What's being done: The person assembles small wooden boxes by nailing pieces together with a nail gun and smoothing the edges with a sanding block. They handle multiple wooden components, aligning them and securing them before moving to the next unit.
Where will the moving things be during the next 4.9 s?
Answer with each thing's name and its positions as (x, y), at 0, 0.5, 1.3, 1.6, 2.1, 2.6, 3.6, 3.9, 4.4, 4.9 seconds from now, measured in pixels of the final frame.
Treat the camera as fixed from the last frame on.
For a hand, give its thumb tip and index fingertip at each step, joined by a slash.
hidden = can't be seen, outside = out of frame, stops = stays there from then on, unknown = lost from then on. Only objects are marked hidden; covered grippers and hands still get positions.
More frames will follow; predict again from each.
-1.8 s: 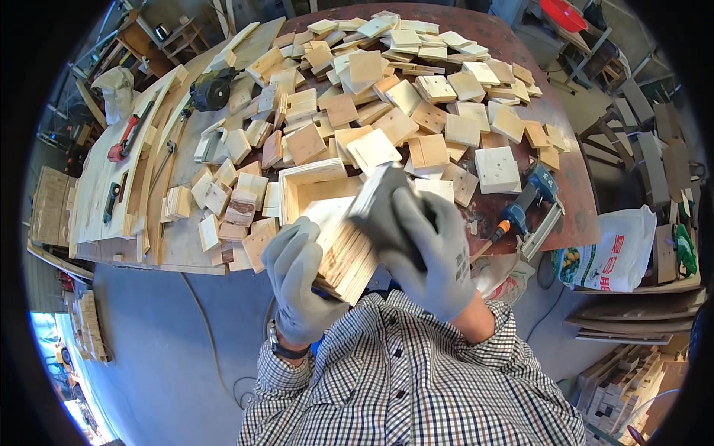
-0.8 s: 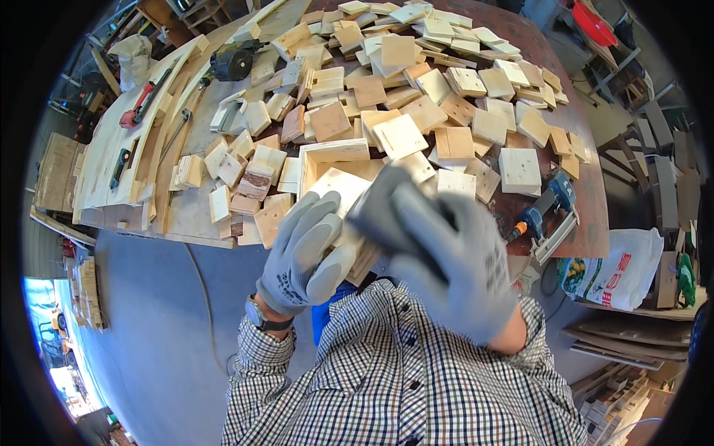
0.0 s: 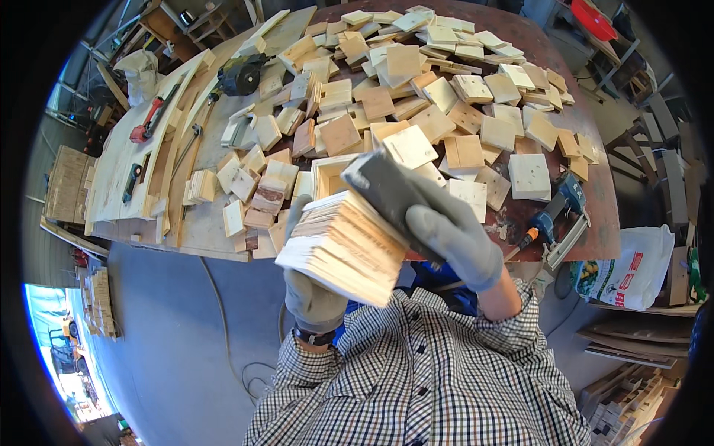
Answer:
dark sanding block: (388, 195) (349, 209) (394, 189) (347, 206) (415, 176) (399, 186) (423, 164) (368, 230) (360, 191) (377, 191)
layered wooden block: (344, 248) (306, 253) (333, 253) (330, 232) (338, 214) (350, 210) (344, 209) (331, 212) (334, 229) (360, 232)
left hand: (284, 277)/(304, 205) (330, 259)/(342, 207) (273, 250)/(322, 211) (288, 228)/(333, 202) (283, 221)/(331, 189) (321, 208)/(354, 183) (317, 220)/(323, 195) (323, 227)/(305, 201) (365, 230)/(320, 202) (381, 253)/(310, 200)
right hand: (418, 215)/(385, 168) (369, 267)/(374, 176) (401, 233)/(417, 163) (364, 246)/(364, 189) (418, 206)/(433, 153) (399, 233)/(422, 164) (415, 203)/(443, 138) (379, 264)/(367, 221) (369, 229)/(357, 173) (391, 219)/(381, 168)

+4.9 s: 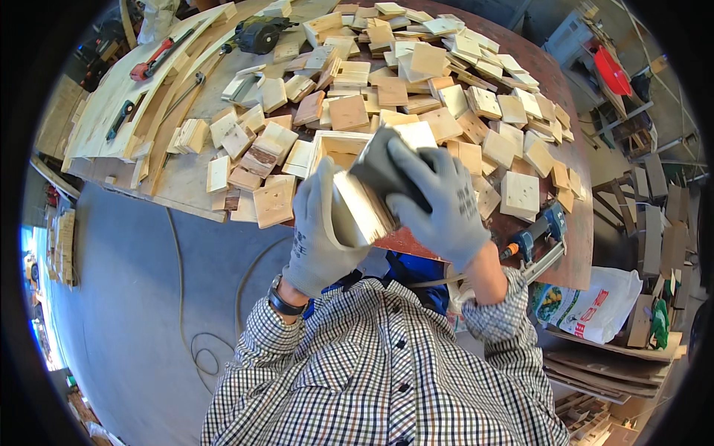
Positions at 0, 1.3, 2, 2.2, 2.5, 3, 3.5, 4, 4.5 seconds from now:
dark sanding block: (388, 169) (448, 182) (373, 195) (444, 178) (359, 193) (395, 157) (420, 137) (424, 122) (384, 253)
layered wooden block: (359, 207) (356, 210) (341, 180) (353, 198) (334, 176) (354, 191) (349, 196) (344, 183) (327, 186)
left hand: (373, 235)/(319, 163) (341, 248)/(307, 170) (317, 184)/(373, 167) (304, 186)/(356, 175) (320, 186)/(368, 172) (319, 187)/(347, 176) (308, 194)/(358, 186) (303, 185)/(358, 175) (291, 191)/(327, 177)
right hand: (395, 201)/(399, 148) (452, 188)/(458, 158) (372, 236)/(393, 191) (435, 194)/(463, 163) (364, 238)/(383, 184) (401, 191)/(408, 135) (416, 191)/(437, 116) (423, 161)/(442, 113) (394, 280)/(387, 250)

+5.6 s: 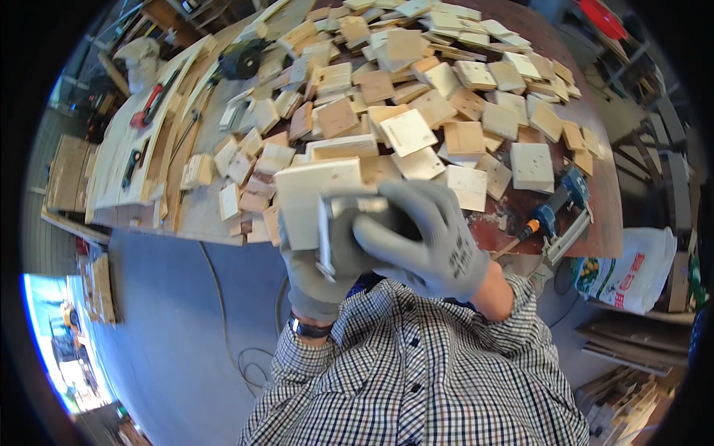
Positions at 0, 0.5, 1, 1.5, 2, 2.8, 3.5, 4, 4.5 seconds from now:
dark sanding block: (355, 232) (409, 128) (351, 192) (366, 153) (427, 163) (401, 137) (402, 130) (427, 192) (373, 200)
layered wooden block: (312, 198) (361, 209) (323, 181) (354, 205) (354, 186) (343, 188) (348, 194) (339, 190) (322, 185)
left hand: (293, 226)/(322, 195) (307, 215)/(355, 189) (329, 200)/(354, 182) (314, 207)/(359, 191) (312, 198)/(366, 178) (305, 202)/(346, 175) (302, 202)/(353, 182) (289, 202)/(341, 178) (290, 205)/(355, 176)
right hand: (377, 266)/(360, 229) (409, 172)/(429, 103) (369, 239)/(362, 173) (383, 183)/(372, 127) (422, 215)/(460, 137) (395, 173)/(418, 118) (403, 167)/(421, 113) (427, 224)/(431, 180) (387, 237)/(371, 203)

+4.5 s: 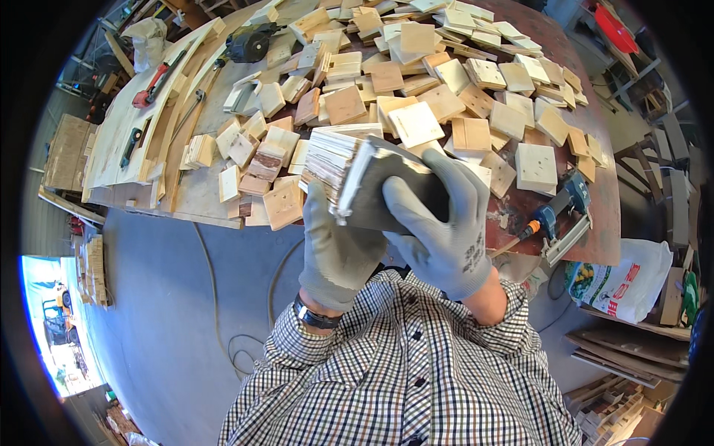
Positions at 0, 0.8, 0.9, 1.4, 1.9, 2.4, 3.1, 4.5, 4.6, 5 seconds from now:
dark sanding block: (385, 187) (355, 183) (328, 198) (351, 216) (416, 152) (439, 206) (427, 197) (457, 181) (458, 181) (432, 205)
layered wooden block: (331, 169) (325, 168) (349, 154) (343, 162) (334, 181) (331, 170) (395, 222) (381, 213) (379, 214) (360, 202)
left hand: (297, 187)/(365, 163) (312, 197)/(344, 169) (296, 206)/(337, 172) (299, 215)/(339, 179) (288, 212)/(352, 170) (289, 192)/(330, 151) (391, 258)/(342, 166) (411, 258)/(339, 167) (410, 258)/(338, 168) (387, 224)/(327, 162)
right hand: (395, 226)/(385, 189) (368, 227)/(374, 170) (338, 233)/(321, 201) (365, 241)/(355, 219) (415, 208)/(443, 129) (438, 238)/(453, 182) (450, 232)/(425, 225) (461, 195)/(461, 156) (460, 198)/(459, 158) (431, 271)/(447, 196)

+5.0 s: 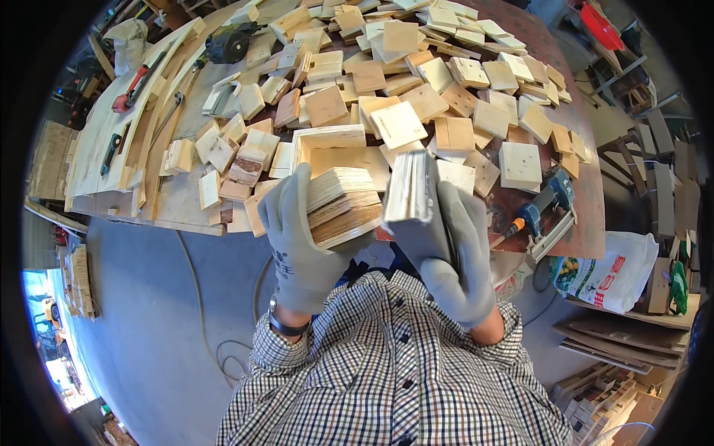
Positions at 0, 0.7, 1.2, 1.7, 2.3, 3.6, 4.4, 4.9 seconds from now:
dark sanding block: (415, 210) (455, 164) (394, 178) (407, 186) (346, 229) (369, 147) (337, 192) (454, 231)
layered wooden block: (341, 207) (319, 206) (308, 193) (321, 199) (338, 182) (330, 182) (313, 174) (252, 237)
left hand: (369, 228)/(306, 168) (321, 224)/(288, 177) (258, 198)/(308, 175) (271, 200)/(316, 182) (300, 192)/(348, 185) (304, 200)/(366, 186) (284, 204)/(355, 186) (249, 260)/(262, 231)
right hand: (417, 276)/(431, 200) (445, 190)/(463, 142) (393, 230)/(399, 168) (433, 218)/(410, 160) (375, 272)/(364, 218) (370, 201)/(389, 135) (364, 232)/(373, 167) (462, 253)/(465, 213)

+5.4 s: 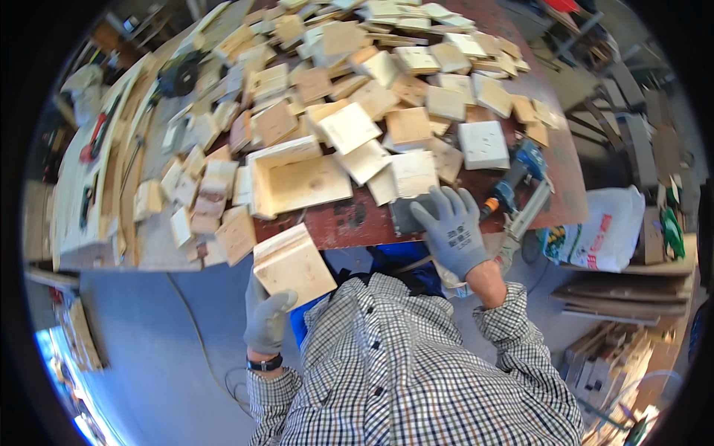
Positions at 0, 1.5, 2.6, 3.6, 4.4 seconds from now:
layered wooden block: (293, 270) (468, 254) hidden hidden hidden
square tan wood piece with knots: (235, 235) (235, 235) (235, 235) (235, 235) (299, 185)
left hand: (288, 295)/(276, 253) (473, 315)/(487, 309) (485, 303)/(500, 293) (268, 247)/(229, 228) (329, 199)/(295, 175)
right hand: (418, 239)/(410, 204) (475, 244)/(472, 252) (492, 287)/(492, 281) (473, 298)/(471, 295) (325, 132)/(320, 111)

